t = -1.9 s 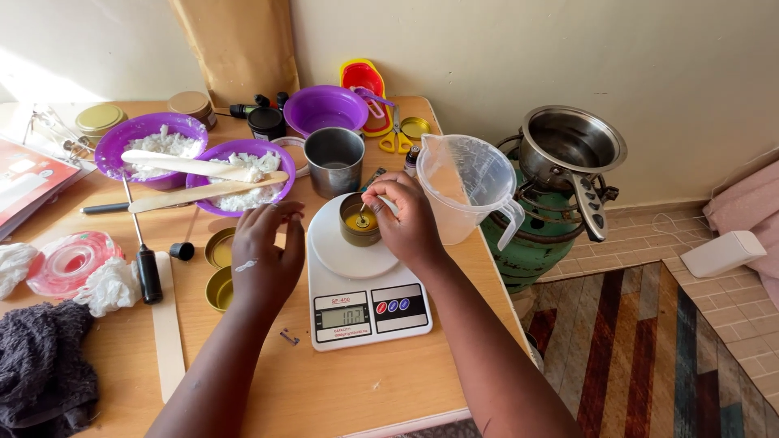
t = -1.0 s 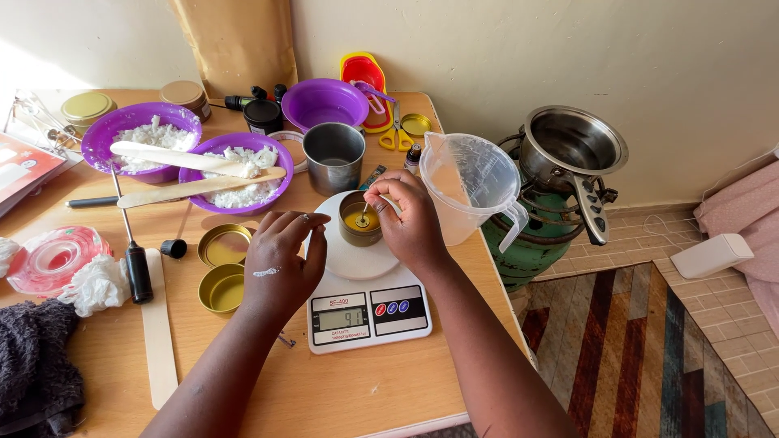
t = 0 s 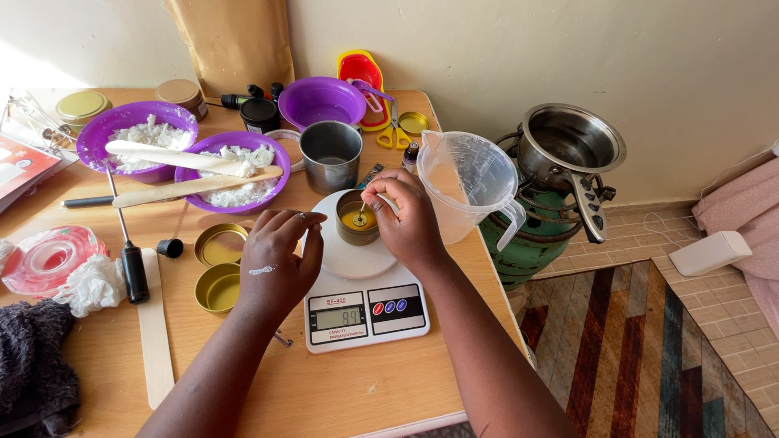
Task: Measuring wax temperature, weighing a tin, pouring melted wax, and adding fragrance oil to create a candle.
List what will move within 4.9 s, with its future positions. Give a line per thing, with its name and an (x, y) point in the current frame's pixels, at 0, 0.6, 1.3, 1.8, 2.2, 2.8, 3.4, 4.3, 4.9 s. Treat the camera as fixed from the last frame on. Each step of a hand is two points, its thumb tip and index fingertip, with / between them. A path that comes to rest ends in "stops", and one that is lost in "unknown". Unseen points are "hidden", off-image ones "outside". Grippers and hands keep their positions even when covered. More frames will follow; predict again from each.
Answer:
right hand: (366, 193)/(365, 199) (365, 194)/(364, 198) (369, 189)/(361, 195) (384, 182)/(365, 200) (392, 182)/(367, 199) stops

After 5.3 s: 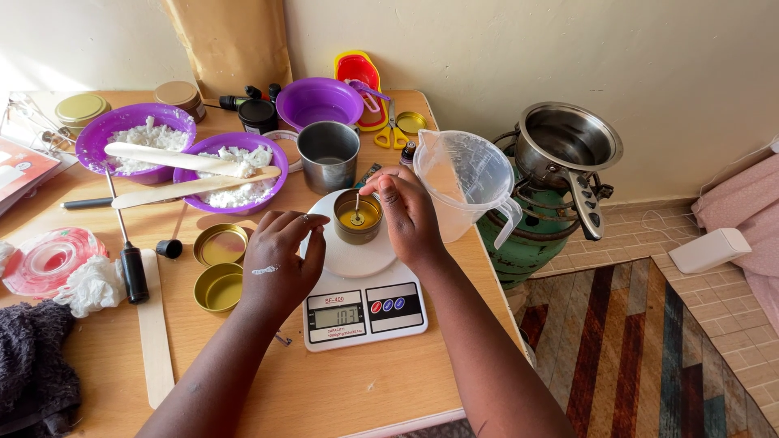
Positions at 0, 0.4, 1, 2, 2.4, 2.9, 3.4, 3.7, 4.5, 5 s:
left hand: (316, 229)/(327, 222) (316, 229)/(327, 223) (318, 229)/(330, 223) (337, 230)/(332, 202) (365, 250)/(354, 205) (371, 257)/(363, 209) (364, 251)/(332, 194) (361, 247)/(331, 195) (361, 248)/(332, 195) (342, 230)/(321, 192)
right hand: (390, 180)/(364, 196) (390, 180)/(364, 197) (390, 181)/(364, 199) (381, 183)/(360, 198) (370, 186)/(354, 195) (360, 193)/(356, 191) stops

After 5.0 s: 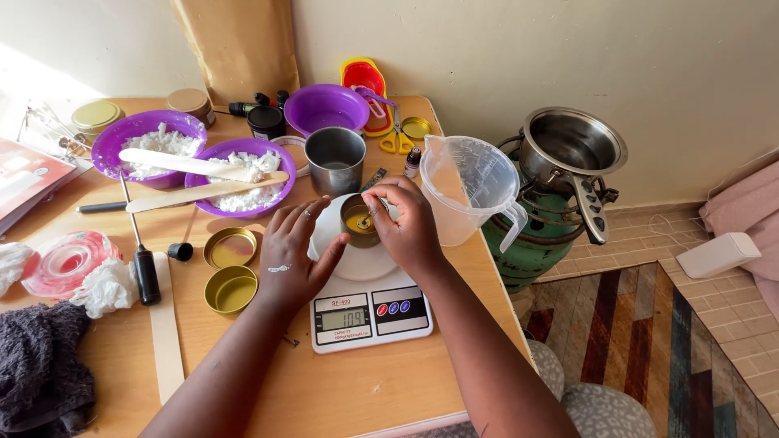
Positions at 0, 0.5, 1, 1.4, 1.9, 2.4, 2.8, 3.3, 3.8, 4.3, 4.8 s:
left hand: (349, 235)/(329, 197) (321, 218)/(327, 204) (321, 216)/(325, 205) (318, 216)/(320, 209) (319, 216)/(322, 209) (322, 218)/(325, 213) (323, 216)/(327, 213) (322, 218)/(326, 215) (320, 217)/(324, 215) (316, 214)/(320, 213) (336, 223)/(332, 205)
right hand: (368, 196)/(363, 196) (371, 192)/(364, 193) (372, 190)/(365, 188) (364, 198)/(360, 198) (361, 201)/(356, 203) (359, 200)/(355, 200) (355, 202)/(349, 200) (368, 195)/(353, 192) (364, 201)/(349, 184) (373, 195)/(366, 170) (370, 198)/(360, 181)

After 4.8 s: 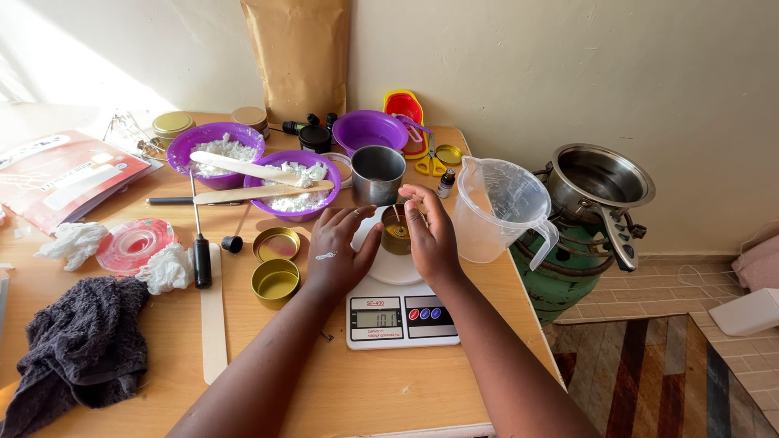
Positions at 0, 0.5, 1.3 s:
left hand: (379, 224)/(376, 208) (394, 236)/(378, 203) (401, 244)/(380, 205)

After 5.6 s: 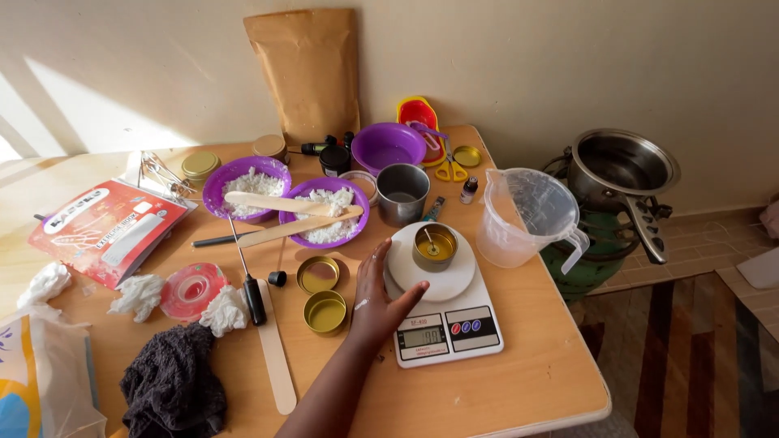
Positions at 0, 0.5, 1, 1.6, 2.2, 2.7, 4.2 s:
clear plastic measuring jug: (528, 218) (528, 218) (528, 218) (528, 218) (528, 218) (528, 218) (553, 231)
left hand: (426, 287)/(388, 241) (425, 273)/(396, 237) (420, 276)/(402, 244) (419, 267)/(397, 237) (420, 264)/(402, 238) (418, 264)/(401, 242) (414, 266)/(400, 241)

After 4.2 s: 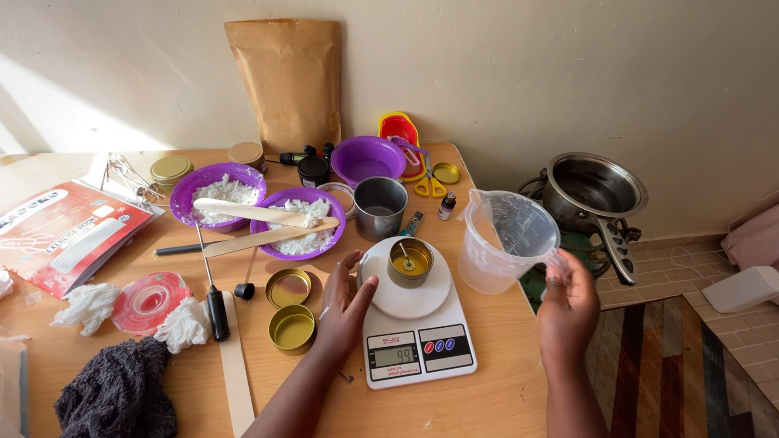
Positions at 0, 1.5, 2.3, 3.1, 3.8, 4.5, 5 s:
clear plastic measuring jug: (509, 241) (246, 372) (236, 337) (237, 312) stops
left hand: (371, 278)/(360, 254) (157, 372)/(178, 346) (186, 366)/(149, 345) (392, 283)/(384, 250) (410, 276)/(385, 233) (417, 281)/(391, 238) (421, 283)/(405, 243)
right hand: (554, 274)/(559, 252) (329, 429)/(321, 386) (270, 426)/(278, 378) (446, 226)/(454, 194) (467, 230)/(465, 213) (461, 232)/(454, 221) (458, 232)/(451, 223)

